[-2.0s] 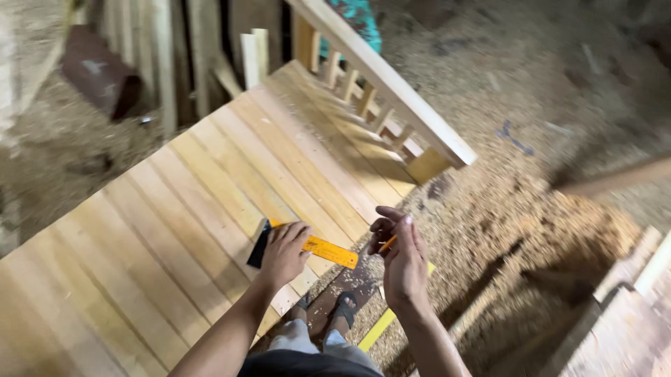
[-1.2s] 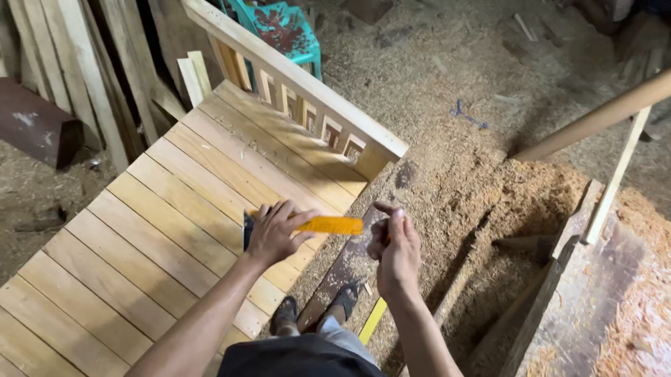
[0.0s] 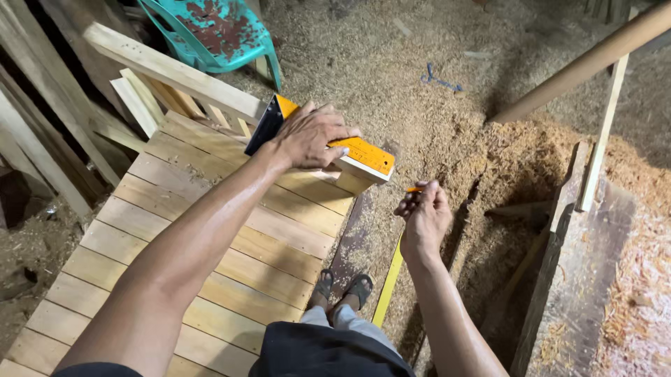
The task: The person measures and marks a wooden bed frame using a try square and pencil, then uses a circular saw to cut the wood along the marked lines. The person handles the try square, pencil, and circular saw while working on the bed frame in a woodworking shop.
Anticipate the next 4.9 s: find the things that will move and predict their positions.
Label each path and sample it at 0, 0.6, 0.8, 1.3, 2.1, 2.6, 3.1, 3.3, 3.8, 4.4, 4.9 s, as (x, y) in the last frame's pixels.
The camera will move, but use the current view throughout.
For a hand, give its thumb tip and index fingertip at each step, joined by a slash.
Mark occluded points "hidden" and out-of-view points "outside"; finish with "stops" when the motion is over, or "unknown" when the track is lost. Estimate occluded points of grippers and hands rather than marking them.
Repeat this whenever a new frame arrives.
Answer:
right hand: (435, 185)/(418, 188) (406, 187)/(408, 186) (415, 185)/(413, 183) (413, 180)/(408, 176) (413, 177)/(408, 172) (410, 176)/(407, 170) (414, 176)/(409, 171) (413, 176)/(408, 171) (411, 175)/(406, 172) stops

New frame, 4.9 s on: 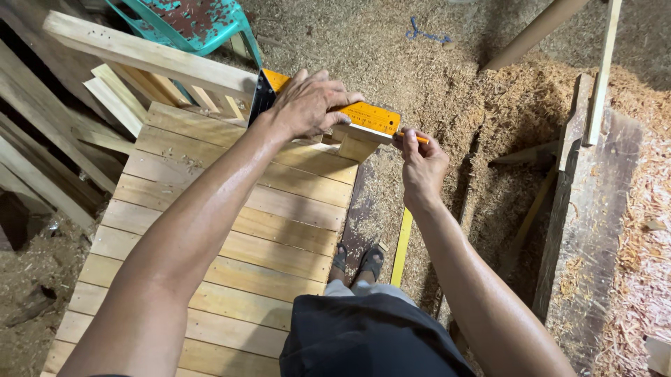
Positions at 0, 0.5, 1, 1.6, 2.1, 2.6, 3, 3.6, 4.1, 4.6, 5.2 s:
orange try square with black handle: (326, 103) (323, 100) (325, 97) (328, 98) (327, 99) (328, 99) (326, 99) (327, 98) (331, 108) (372, 120) (376, 148)
orange pencil: (416, 138) (414, 136) (416, 133) (418, 135) (417, 135) (417, 136) (414, 135) (416, 131) (444, 128) (388, 180) (398, 151)
left hand: (344, 120)/(362, 97) (346, 115)/(359, 93) (343, 118)/(360, 91) (348, 122)/(360, 95) (348, 121)/(362, 96) (348, 120)/(361, 97) (348, 117)/(360, 94) (348, 119)/(361, 94) (349, 144)/(369, 115) (364, 126)/(395, 99) (387, 112)/(371, 95)
right hand: (409, 134)/(405, 130) (409, 129)/(403, 129) (412, 128)/(406, 125) (410, 129)/(406, 128) (407, 131)/(404, 127) (408, 131)/(405, 130) (405, 130)/(402, 130) (405, 128)/(401, 128) (437, 124)/(428, 126) (378, 166)/(364, 171) (419, 160)/(403, 152)

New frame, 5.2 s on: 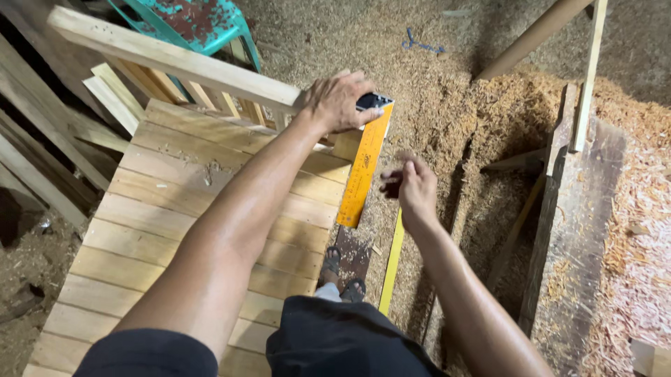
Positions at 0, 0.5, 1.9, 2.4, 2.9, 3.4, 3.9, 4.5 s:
orange try square with black handle: (369, 150) (369, 151) (369, 150) (370, 151) (366, 137) stops
orange pencil: (390, 152) (399, 129) (398, 133) (397, 146) (397, 159) (396, 149) (393, 145) (382, 144)
left hand: (381, 114)/(365, 98) (380, 115)/(369, 99) (379, 114)/(367, 100) (378, 113)/(367, 98) (371, 119)/(369, 108) (367, 125)/(375, 100) (370, 122)/(367, 104) (373, 122)/(367, 105)
right hand: (410, 161)/(396, 154) (400, 134)/(402, 132) (402, 133)/(398, 136) (398, 137)/(396, 148) (401, 160)/(400, 162) (401, 150)/(397, 151) (399, 149)/(394, 147) (383, 148)/(372, 147)

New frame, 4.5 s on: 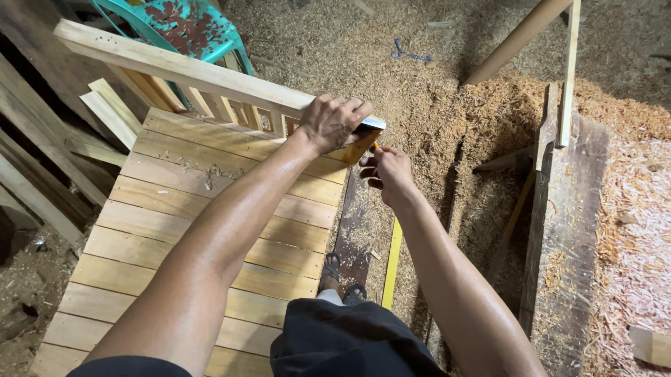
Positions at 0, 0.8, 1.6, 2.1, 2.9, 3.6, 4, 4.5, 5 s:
orange try square with black handle: (364, 140) (361, 140) (360, 141) (360, 137) (306, 154) (212, 272) (157, 363) outside outside
orange pencil: (376, 147) (389, 155) (373, 146) (413, 131) (356, 157) hidden hidden outside outside
left hand: (368, 125)/(361, 109) (358, 133)/(358, 111) (353, 131)/(358, 114) (364, 122)/(350, 114) (293, 158)/(269, 152) (206, 282)/(193, 300) outside outside outside
right hand: (378, 150)/(367, 150) (390, 161)/(383, 160) (373, 150)/(367, 153) (417, 136)/(408, 134) (353, 161)/(344, 150) (246, 242)/(234, 238) (201, 306)/(188, 307) outside outside

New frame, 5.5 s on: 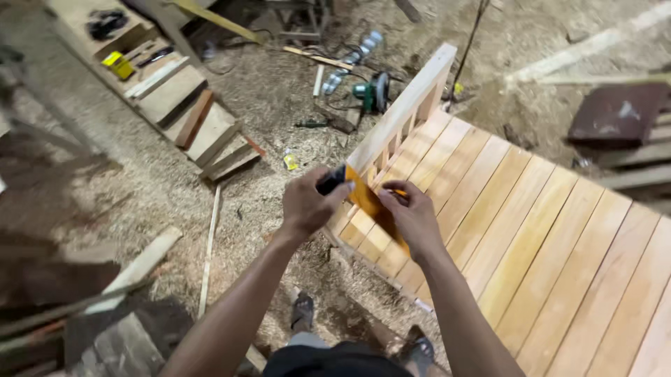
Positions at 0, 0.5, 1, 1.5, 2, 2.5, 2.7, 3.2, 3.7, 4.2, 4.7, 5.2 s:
orange try square with black handle: (367, 199) (326, 179) (313, 248) (280, 254) (280, 246) (280, 248) (278, 249) (273, 249) (269, 250) stops
orange pencil: (399, 193) (373, 181) (348, 210) (350, 197) (342, 193) (340, 193) (333, 196) (336, 194) (334, 201) (324, 206) hidden hidden
left hand: (351, 184)/(334, 185) (323, 196)/(305, 152) (308, 260)/(298, 244) (281, 267)/(268, 254) (280, 258)/(268, 247) (281, 260)/(268, 250) (281, 260)/(266, 249) (280, 259)/(262, 245) (279, 260)/(260, 246) (281, 263)/(265, 251) stops
right hand: (381, 192)/(383, 188) (358, 181)/(357, 177) (342, 222)/(332, 213) (355, 200)/(346, 197) (347, 194)/(340, 192) (344, 196)/(338, 192) (336, 198)/(332, 196) (340, 193)/(336, 193) (335, 201)/(335, 201) (327, 205)/(323, 201) (325, 205)/(319, 203) (327, 206)/(318, 203)

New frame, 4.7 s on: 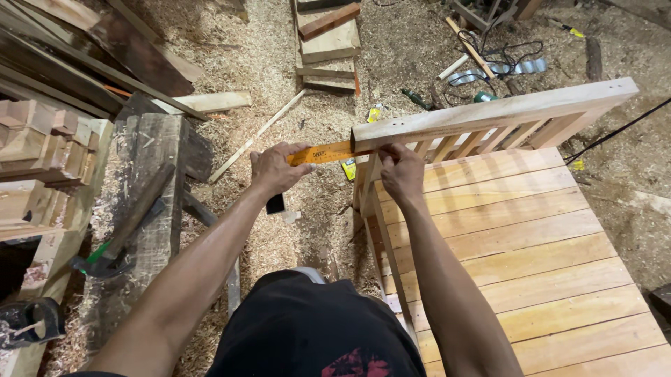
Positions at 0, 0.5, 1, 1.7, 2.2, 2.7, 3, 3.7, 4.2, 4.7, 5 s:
orange try square with black handle: (309, 155) (309, 156) (310, 155) (311, 156) (313, 160) (352, 168) (360, 143) (366, 157) (388, 155) (379, 152) (378, 144)
left hand: (313, 169)/(308, 150) (313, 169)/(307, 152) (314, 170)/(309, 152) (314, 170)/(309, 152) (315, 175)/(311, 154) (346, 160)/(369, 149) (355, 129)/(350, 118) (394, 153)/(405, 159) (389, 142)/(387, 132) (387, 139)/(382, 131) (384, 136)/(382, 127)
right hand: (385, 153)/(381, 147) (386, 154)/(380, 147) (391, 153)/(384, 145) (390, 156)/(379, 148) (402, 156)/(402, 152) (368, 176)/(367, 173) (375, 170)/(373, 171) (417, 187)/(417, 178) (427, 168)/(426, 161) (398, 173)/(395, 166) (378, 164)/(381, 158)

